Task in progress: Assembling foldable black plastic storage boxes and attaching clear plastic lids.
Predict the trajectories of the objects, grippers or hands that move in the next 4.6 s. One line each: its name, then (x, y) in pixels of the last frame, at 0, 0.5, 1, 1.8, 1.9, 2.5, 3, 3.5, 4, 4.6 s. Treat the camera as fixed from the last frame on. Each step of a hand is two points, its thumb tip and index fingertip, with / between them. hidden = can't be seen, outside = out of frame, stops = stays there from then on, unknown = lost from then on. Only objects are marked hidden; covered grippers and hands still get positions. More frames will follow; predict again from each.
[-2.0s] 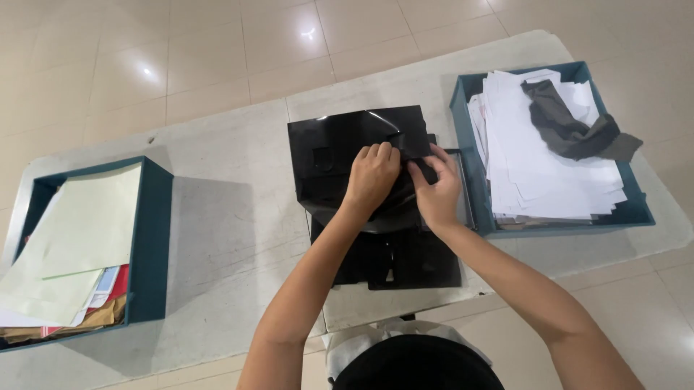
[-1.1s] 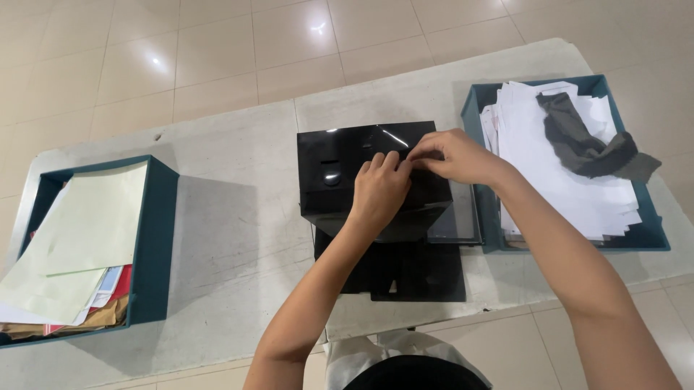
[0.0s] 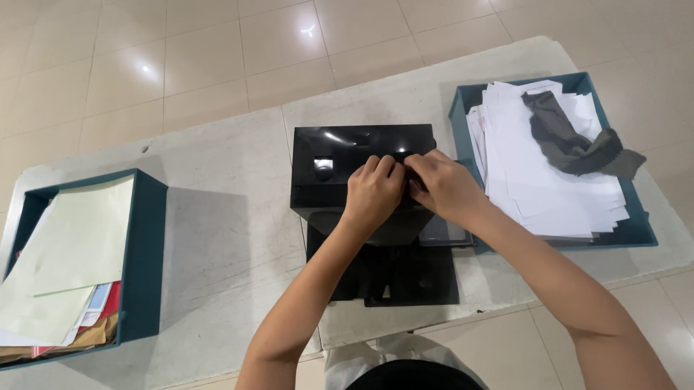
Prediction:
black foldable plastic box: (364, 183) (370, 180) (372, 180) (374, 179) (374, 179) (376, 174) stops
left hand: (398, 174)/(395, 171) (401, 173)/(400, 173) (405, 171)/(401, 172) (403, 175)/(403, 174) (406, 176)/(405, 174) (410, 178)/(406, 176) (411, 158)/(413, 151) (408, 162)/(412, 153) (409, 164)/(413, 156) (408, 163)/(407, 164)
right hand: (411, 188)/(408, 164) (418, 183)/(415, 163) (420, 172)/(414, 161) (423, 170)/(416, 160) (425, 168)/(415, 156) (428, 165)/(421, 157) (431, 161)/(427, 149) (431, 172)/(424, 159) (427, 170)/(425, 167) (423, 166)/(423, 159)

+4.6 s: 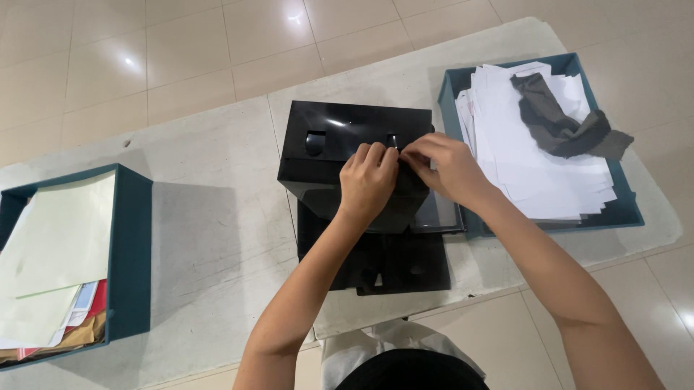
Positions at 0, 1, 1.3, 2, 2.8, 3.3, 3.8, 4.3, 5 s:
black foldable plastic box: (357, 165) (356, 168) (354, 167) (361, 162) (348, 91) (357, 127) (360, 163) (371, 160) (374, 174)
left hand: (392, 157)/(391, 159) (396, 202)/(386, 142) (389, 201)/(366, 137) (302, 147)/(289, 130) (270, 166)/(282, 143) (315, 210)/(292, 185) (322, 234)/(302, 208) (327, 228)/(312, 198) (323, 180)/(310, 133)
right hand: (408, 160)/(407, 153) (403, 165)/(400, 160) (424, 167)/(421, 157) (436, 166)/(461, 129) (433, 196)/(436, 173) (420, 208)/(411, 190) (416, 238)/(404, 224) (421, 229)/(423, 206) (438, 125)/(428, 106)

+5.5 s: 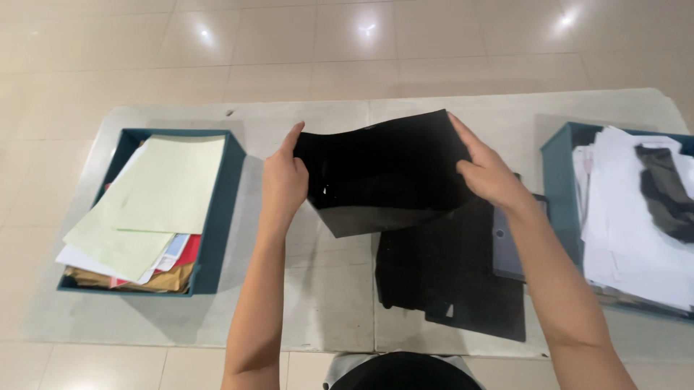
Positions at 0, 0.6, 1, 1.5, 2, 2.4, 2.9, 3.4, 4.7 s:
black foldable plastic box: (382, 173) (334, 170) (337, 167) (337, 158) (319, 161) (313, 149) (321, 157) (333, 173) (398, 181)
left hand: (293, 160)/(302, 121) (278, 162)/(266, 134) (287, 155)/(278, 124) (267, 134)/(261, 112) (240, 127)/(250, 123) (257, 166)/(258, 137) (276, 161)/(281, 150) (286, 163)/(297, 158) (320, 155)/(323, 129)
right hand: (465, 170)/(449, 113) (400, 173)/(392, 125) (388, 161)/(402, 119) (432, 155)/(441, 136) (377, 169)/(408, 168) (366, 173)/(389, 130) (354, 171)/(371, 123) (350, 187)/(369, 128) (476, 208)/(478, 210)

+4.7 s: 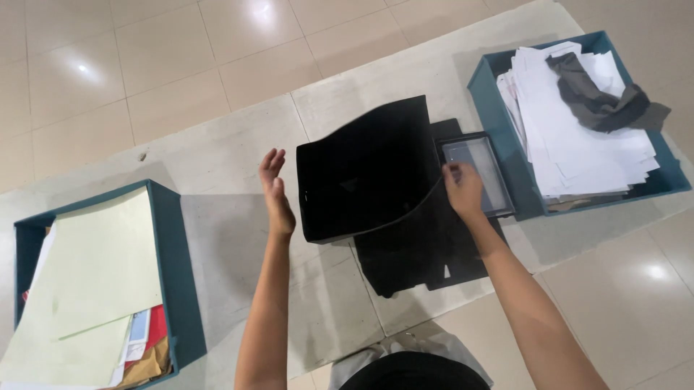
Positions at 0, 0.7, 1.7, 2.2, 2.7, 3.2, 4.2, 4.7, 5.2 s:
black foldable plastic box: (367, 173) (352, 165) (307, 200) (294, 205) (294, 205) (304, 202) (296, 207) (298, 205) (302, 204)
clear lid with black frame: (476, 175) (484, 166) (345, 114) (207, 189) (263, 180) (281, 192) (291, 184) (297, 177) (290, 183)
left hand: (279, 178)/(271, 149) (298, 203)/(292, 174) (248, 195)/(235, 173) (219, 184)/(211, 161) (204, 182)/(220, 167) (235, 176)/(252, 164) (237, 188)/(252, 172) (256, 185)/(254, 172) (263, 177)/(253, 170)
right hand: (446, 167)/(448, 168) (457, 183)/(467, 182) (408, 135)/(403, 131) (369, 154)/(354, 126) (365, 126)/(361, 105) (372, 135)/(368, 113) (377, 130)/(373, 111) (384, 127)/(377, 113) (373, 128)/(371, 107)

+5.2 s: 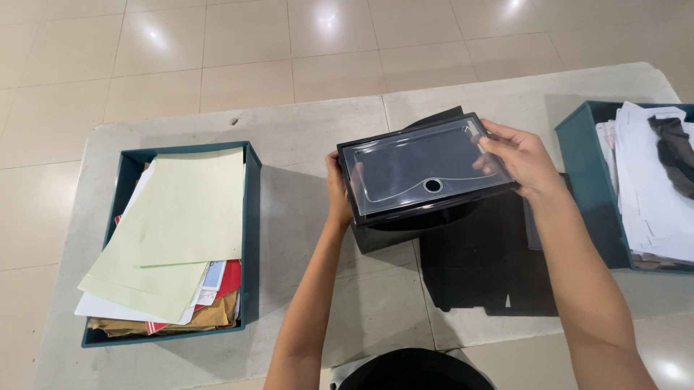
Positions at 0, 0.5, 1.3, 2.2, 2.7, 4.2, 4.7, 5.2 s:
clear lid with black frame: (427, 168) (433, 161) (433, 160) (432, 147) (436, 153) (446, 156) (439, 162) (437, 161)
right hand: (482, 141)/(480, 122) (478, 128)/(473, 107) (478, 122)/(470, 105) (473, 114)/(469, 96) (476, 116)/(469, 101) (487, 119)/(483, 100) (479, 130)/(477, 106) (477, 129)/(474, 103)

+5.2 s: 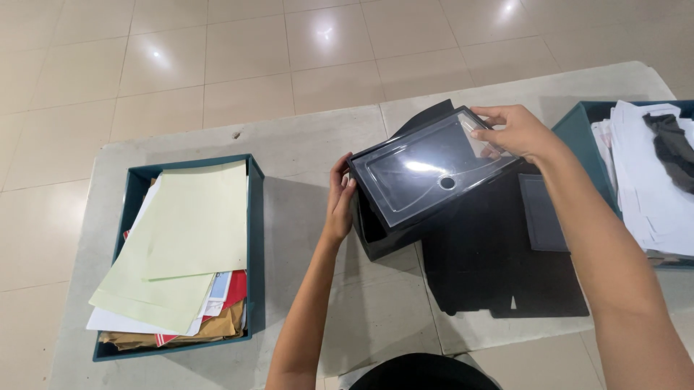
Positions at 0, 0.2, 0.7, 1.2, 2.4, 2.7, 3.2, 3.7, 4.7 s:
left hand: (351, 182)/(347, 153) (357, 182)/(353, 157) (383, 239)/(352, 188) (395, 220)/(350, 179) (365, 163)/(340, 141) (364, 154)/(359, 140) (368, 156)/(363, 145) (375, 157)/(364, 148) (354, 160)/(348, 154)
right hand: (473, 135)/(470, 110) (479, 136)/(476, 112) (475, 137)/(473, 111) (473, 134)/(474, 105) (472, 133)/(474, 102) (475, 133)/(477, 102) (476, 133)/(481, 105) (454, 123)/(469, 90) (465, 105)/(446, 112)

